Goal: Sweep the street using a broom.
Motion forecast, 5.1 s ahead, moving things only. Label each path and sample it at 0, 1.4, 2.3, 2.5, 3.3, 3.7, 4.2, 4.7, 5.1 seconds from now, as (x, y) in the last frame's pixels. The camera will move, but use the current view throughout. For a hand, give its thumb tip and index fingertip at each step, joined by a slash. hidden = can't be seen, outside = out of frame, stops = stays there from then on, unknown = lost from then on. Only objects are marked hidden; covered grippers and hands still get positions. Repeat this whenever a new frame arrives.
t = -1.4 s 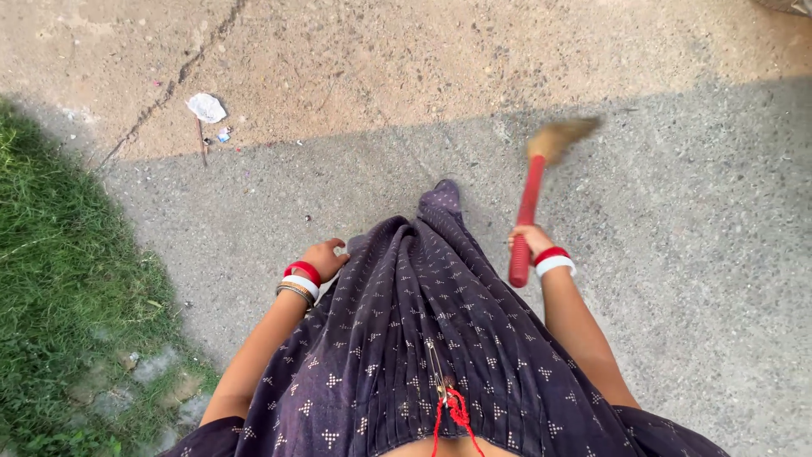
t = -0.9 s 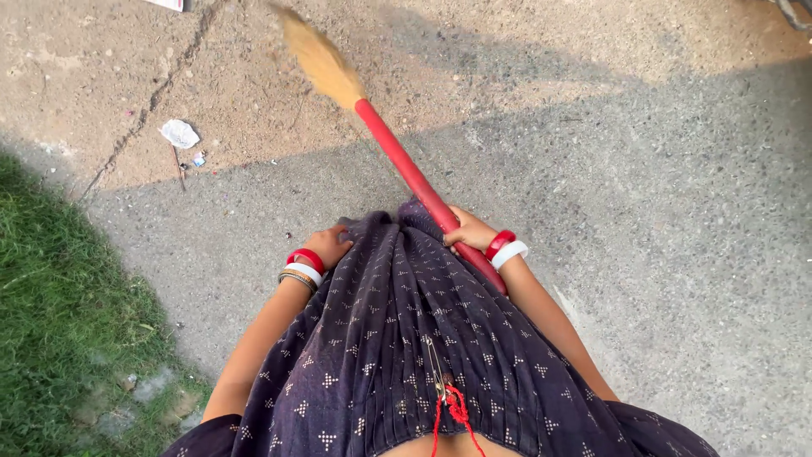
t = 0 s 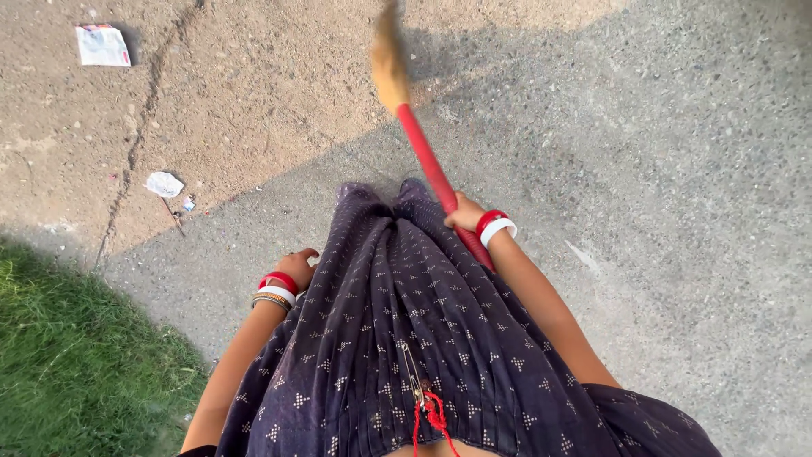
grass broom with red handle: (411, 124) (279, 8) outside outside outside outside outside outside outside
left hand: (320, 263)/(316, 253) (248, 174)/(244, 166) (374, 83)/(368, 76) (364, 79)/(357, 73) outside outside outside outside outside
right hand: (450, 222)/(454, 197) (368, 133)/(362, 100) (483, 61)/(468, 75) (513, 33)/(502, 16) outside outside outside outside outside

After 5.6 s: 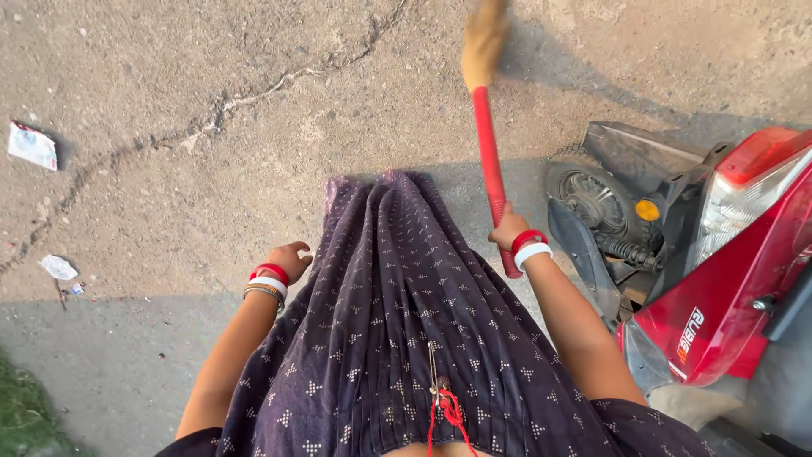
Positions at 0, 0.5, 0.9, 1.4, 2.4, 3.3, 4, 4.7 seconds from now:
grass broom with red handle: (482, 108) (305, 83) (383, 69) (300, 128) (179, 242) (179, 156) (90, 115) outside
left hand: (312, 259)/(309, 249) (359, 206)/(357, 206) (361, 169)/(362, 177) (296, 213)/(291, 211) (185, 329)/(182, 320) (167, 221)/(171, 208) (152, 232)/(136, 221) (27, 262)/(31, 271)
right hand: (492, 236)/(510, 200) (430, 219)/(426, 167) (386, 183)/(382, 176) (374, 182)/(371, 176) (248, 199)/(252, 194) (170, 130)/(177, 129) (150, 79)/(159, 82) (73, 119)/(88, 120)

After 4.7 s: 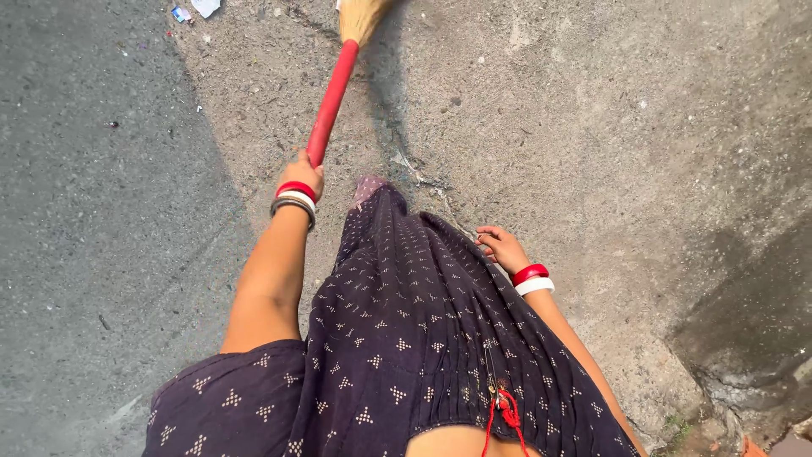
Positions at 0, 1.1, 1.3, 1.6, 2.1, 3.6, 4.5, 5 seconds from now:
grass broom with red handle: (345, 61) outside (304, 43) (263, 141) (308, 179) (155, 34) (180, 40) (35, 140)
crumpled white paper scrap: (206, 6) (206, 6) (206, 6) (206, 6) (206, 6) (206, 6) (206, 6) outside
left hand: (322, 168)/(305, 159) (297, 181)/(269, 172) (324, 201)/(313, 201) (375, 265)/(368, 267) (386, 163)/(389, 165) (262, 177)/(244, 164) (261, 136)/(244, 131) (198, 179)/(180, 190)
right hand: (482, 238)/(477, 232) (411, 153)/(407, 150) (408, 134)/(403, 131) (447, 76)/(440, 80) (461, 50)/(455, 55) (311, 58)/(314, 63) outside outside

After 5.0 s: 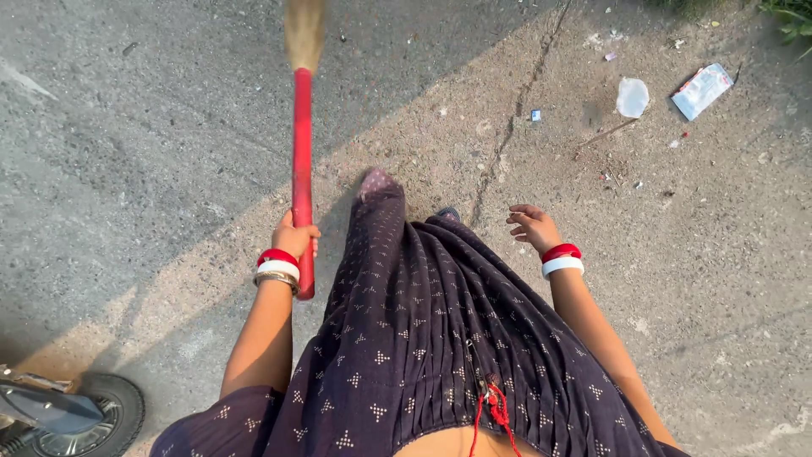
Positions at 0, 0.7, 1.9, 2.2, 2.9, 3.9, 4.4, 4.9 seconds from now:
grass broom with red handle: (302, 89) (394, 93) outside (544, 18) outside outside (587, 78) outside
crumpled white paper scrap: (632, 98) (633, 114) (633, 114) (633, 114) (636, 228) (561, 237) stops
thin brown twig: (608, 132) (597, 140) (597, 140) (597, 140) (695, 122) (689, 105) stops
left hand: (317, 233)/(302, 211) (297, 189)/(307, 161) (376, 96)/(385, 57) (482, 92)/(481, 84) (584, 51)/(591, 43) outside outside outside
right hand: (516, 213)/(510, 210) (474, 160)/(472, 156) (543, 153)/(541, 149) (584, 170)/(580, 166) (595, 203)/(591, 201) (541, 122)/(540, 129) (448, 88)/(448, 94) (456, 69)/(454, 79)

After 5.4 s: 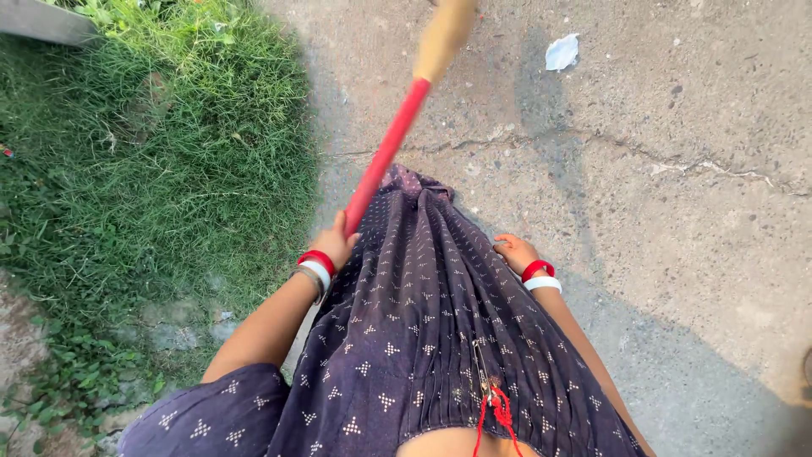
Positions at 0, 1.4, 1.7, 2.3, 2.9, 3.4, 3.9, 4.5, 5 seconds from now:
grass broom with red handle: (414, 99) (517, 139) (402, 91) outside (453, 57) outside outside outside outside
crumpled white paper scrap: (562, 52) (562, 52) (562, 52) (562, 52) outside outside outside stops
left hand: (355, 230)/(338, 206) (429, 183)/(435, 163) (374, 188)/(358, 172) (437, 167)/(414, 139) (424, 158)/(408, 137) (326, 86)/(305, 85) (431, 21)/outside (336, 35)/(330, 38) (325, 37)/(290, 40)
right hand: (494, 247)/(495, 239) (485, 196)/(483, 190) (543, 207)/(541, 206) (547, 191)/(547, 185) (579, 225)/(575, 218) (564, 165)/(560, 160) (479, 86)/(475, 79) (520, 112)/(518, 107) (525, 54)/(521, 50)

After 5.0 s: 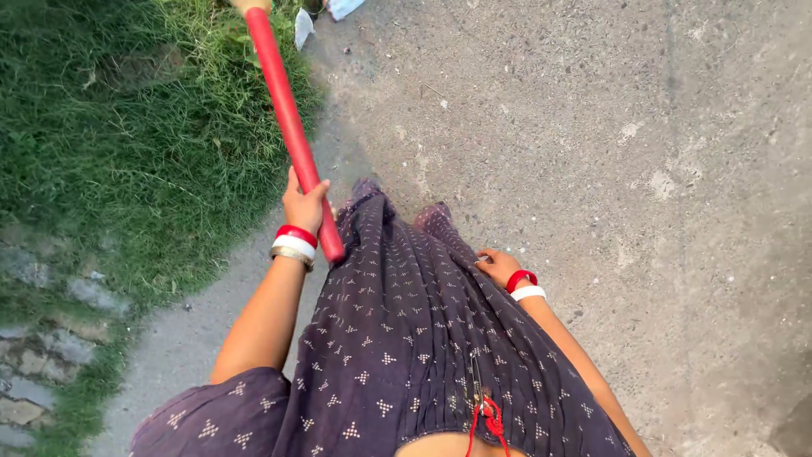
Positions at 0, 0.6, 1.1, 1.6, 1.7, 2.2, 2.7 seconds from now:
grass broom with red handle: (264, 36) (427, 177) outside (385, 119) (400, 164) (230, 66) (294, 50)
crumpled white paper scrap: (303, 28) (303, 28) outside outside stops
flat white and blue packet: (345, 6) (345, 6) outside hidden hidden hidden outside
left hand: (328, 183)/(300, 160) (358, 223)/(360, 209) (275, 118)/(275, 121) (301, 240)/(296, 213) (312, 225)/(317, 215) (251, 195)/(238, 191) (268, 216)/(249, 192)
right hand: (477, 265)/(478, 255) (501, 261)/(501, 254) (477, 237)/(474, 230) (462, 220)/(464, 212) (462, 218)/(465, 210) (451, 224)/(453, 216) (431, 206)/(433, 197)

